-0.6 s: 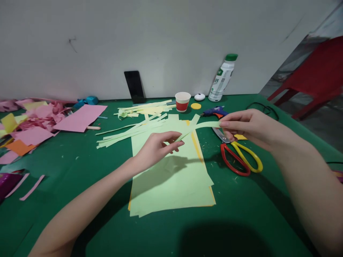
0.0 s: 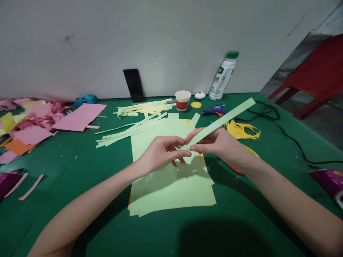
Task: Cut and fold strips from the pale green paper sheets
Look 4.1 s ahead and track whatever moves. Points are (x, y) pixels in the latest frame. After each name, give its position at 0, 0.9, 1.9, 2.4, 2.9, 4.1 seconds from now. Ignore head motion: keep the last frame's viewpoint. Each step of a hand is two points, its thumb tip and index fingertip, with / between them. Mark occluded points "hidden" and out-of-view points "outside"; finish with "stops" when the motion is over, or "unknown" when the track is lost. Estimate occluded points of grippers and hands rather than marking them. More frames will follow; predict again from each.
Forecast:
long pale green paper strip: (206, 132) (214, 124) (185, 142) (189, 138) (168, 147) (164, 158)
left hand: (193, 154)/(191, 152) (184, 146)/(183, 154) (184, 146)/(186, 139) (181, 146)/(184, 139) (185, 149)/(186, 143) (186, 151)/(188, 149)
right hand: (189, 147)/(185, 142) (194, 131)/(201, 140) (190, 138)/(184, 143) (189, 145)/(184, 146) (190, 146)/(191, 136) (192, 146)/(188, 150)

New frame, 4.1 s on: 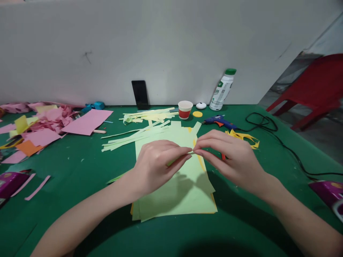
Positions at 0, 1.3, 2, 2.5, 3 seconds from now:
long pale green paper strip: (170, 162) (176, 158) (186, 158) (189, 154) (181, 137)
left hand: (190, 156)/(192, 155) (183, 156)/(181, 167) (183, 165)/(183, 161) (176, 153)/(180, 155) (160, 135)/(165, 135)
right hand: (196, 152)/(193, 156) (216, 128)/(218, 133) (195, 156)/(192, 164) (198, 153)/(199, 164) (220, 142)/(222, 150)

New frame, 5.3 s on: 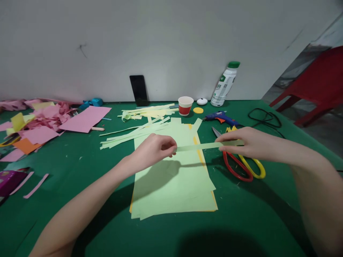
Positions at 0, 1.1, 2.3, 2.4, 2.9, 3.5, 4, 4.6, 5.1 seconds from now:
long pale green paper strip: (198, 146) (196, 139) (189, 142) (191, 142) (189, 148) (188, 145) (185, 147) (190, 140) (188, 140)
left hand: (176, 149)/(177, 154) (173, 140)/(172, 145) (172, 141)/(172, 145) (170, 139)/(169, 143) (186, 150)/(189, 153) (175, 145)/(179, 149) (181, 150)/(185, 152) (169, 138)/(171, 142) (177, 139)/(176, 135)
right hand: (214, 150)/(212, 149) (211, 140)/(226, 150) (198, 144)/(218, 148) (200, 145)/(222, 147) (195, 148)/(210, 156) (194, 148)/(214, 152) (185, 150)/(202, 158) (198, 146)/(220, 154) (198, 142)/(200, 152)

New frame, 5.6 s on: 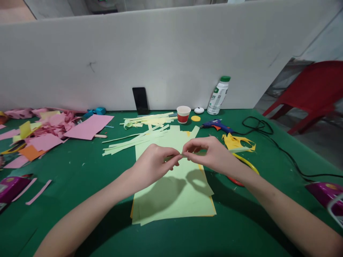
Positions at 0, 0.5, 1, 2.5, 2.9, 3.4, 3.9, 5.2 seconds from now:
long pale green paper strip: (183, 155) (185, 154) (184, 153) (163, 153) (175, 159) (175, 162) (177, 163) (171, 161)
left hand: (181, 157)/(180, 166) (176, 155)/(177, 163) (165, 154)/(163, 147) (170, 151)/(171, 155) (179, 161)/(179, 164) (179, 164)/(180, 169) (176, 163)/(177, 169) (176, 162)/(175, 168)
right hand: (185, 155)/(184, 158) (194, 156)/(192, 158) (198, 154)/(200, 159) (216, 132)/(219, 138) (185, 158)/(184, 164) (186, 163)/(185, 166) (192, 160)/(190, 164) (182, 160)/(179, 165)

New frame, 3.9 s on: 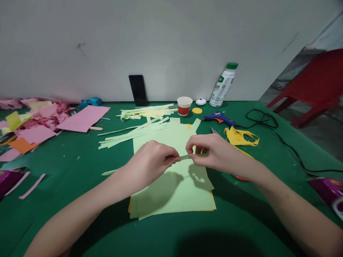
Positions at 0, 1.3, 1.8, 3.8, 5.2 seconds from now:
long pale green paper strip: (177, 158) (170, 156) (163, 149) (206, 156) hidden
left hand: (176, 158)/(177, 165) (176, 158)/(174, 164) (167, 146)/(167, 154) (197, 157)/(200, 161) unknown
right hand: (193, 156)/(192, 160) (182, 155)/(179, 161) (200, 136)/(197, 139) unknown

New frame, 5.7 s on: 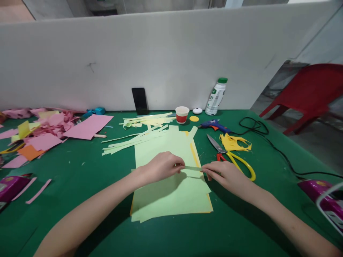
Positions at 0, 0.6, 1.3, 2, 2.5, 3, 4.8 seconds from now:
long pale green paper strip: (188, 168) (180, 141) (156, 156) (167, 158) (166, 157) (164, 140) (181, 149)
red and yellow handled scissors: (225, 155) (225, 155) (225, 155) (226, 156) (232, 151) (219, 180) (220, 188)
left hand: (181, 166)/(183, 172) (132, 125)/(137, 123) (173, 166)/(173, 184) (177, 175)/(175, 178) (178, 171)/(179, 172) (181, 136)/(178, 138) (197, 161)/(192, 157)
right hand: (204, 170)/(204, 180) (204, 160)/(202, 167) (169, 174)/(169, 170) (230, 167)/(230, 154) (229, 161)/(222, 154) (222, 199)/(198, 174) (217, 194)/(208, 208)

